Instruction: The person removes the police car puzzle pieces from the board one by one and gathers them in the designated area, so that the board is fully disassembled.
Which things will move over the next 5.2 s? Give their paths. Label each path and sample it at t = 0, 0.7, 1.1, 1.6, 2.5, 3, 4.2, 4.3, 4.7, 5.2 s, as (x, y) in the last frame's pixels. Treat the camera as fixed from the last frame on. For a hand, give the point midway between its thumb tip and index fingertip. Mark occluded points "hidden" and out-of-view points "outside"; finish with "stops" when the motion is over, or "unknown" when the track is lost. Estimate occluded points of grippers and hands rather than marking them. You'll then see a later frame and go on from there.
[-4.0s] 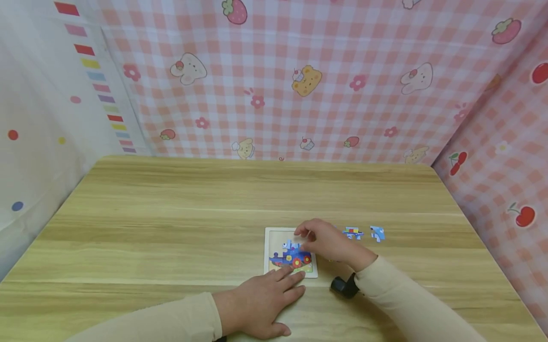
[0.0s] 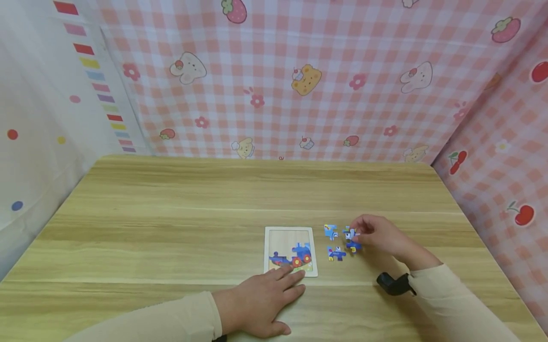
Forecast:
blue puzzle piece with cartoon eye and badge: (353, 241) (358, 251) stops
right hand: (346, 231) (350, 242) (350, 244) (350, 244) (346, 237) (322, 235) (299, 246) stops

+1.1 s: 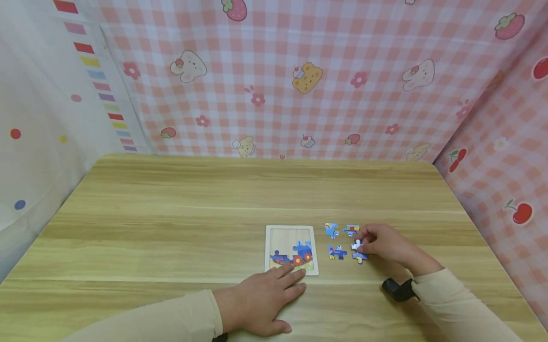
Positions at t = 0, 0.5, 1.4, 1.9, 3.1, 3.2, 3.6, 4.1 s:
right hand: (351, 243) (351, 243) (347, 236) (323, 234) (300, 245) stops

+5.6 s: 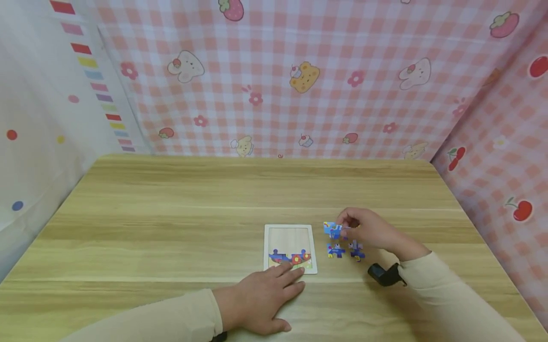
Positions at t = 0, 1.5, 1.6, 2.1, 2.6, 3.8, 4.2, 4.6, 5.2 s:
blue puzzle piece with car rear window: (337, 231) (379, 248) (379, 249) (381, 251) stops
right hand: (335, 227) (371, 242) (372, 243) (373, 246) (374, 248) (369, 239) (353, 235) (334, 236) (307, 237)

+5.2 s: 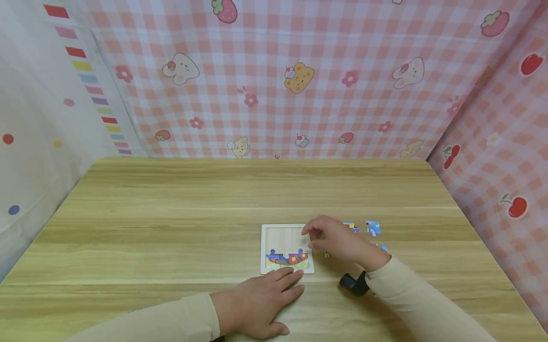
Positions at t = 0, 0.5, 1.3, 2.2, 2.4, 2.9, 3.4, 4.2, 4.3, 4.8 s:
corner puzzle piece with car front bumper: (273, 258) (273, 258) (273, 258) (273, 258) (273, 258) (274, 257) (290, 247) (315, 250) (318, 251) (327, 261)
right hand: (303, 236) (291, 240) (276, 249) (271, 251) (272, 251) (274, 246) (290, 238) (312, 240) (315, 242) (325, 250)

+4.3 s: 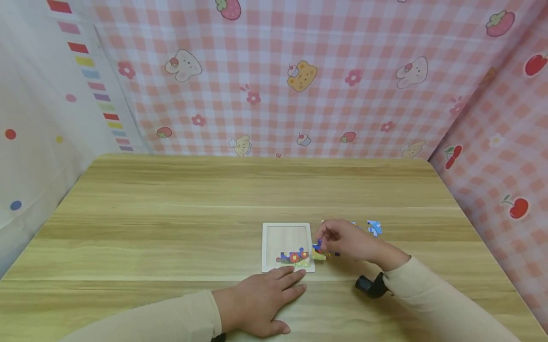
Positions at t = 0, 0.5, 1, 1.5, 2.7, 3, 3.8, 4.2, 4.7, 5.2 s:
corner puzzle piece with car front bumper: (319, 250) (328, 260) (335, 268) (338, 269) stops
right hand: (317, 240) (327, 249) (331, 257) (332, 260) (331, 263) (331, 266) (328, 256) (315, 246) (298, 242) (288, 249)

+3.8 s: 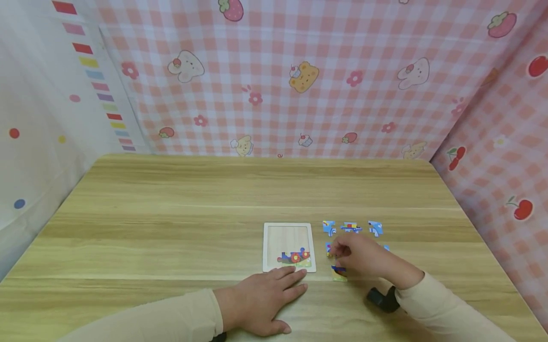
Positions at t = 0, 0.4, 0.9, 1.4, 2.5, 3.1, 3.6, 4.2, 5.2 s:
edge puzzle piece with red wheel: (289, 259) (289, 259) (289, 259) (289, 259) (287, 260) (287, 260) (288, 261) (294, 250) (342, 252)
right hand: (329, 256) (315, 247) (299, 242) (288, 249) (288, 255) (288, 254) (287, 252) (293, 241) (337, 243)

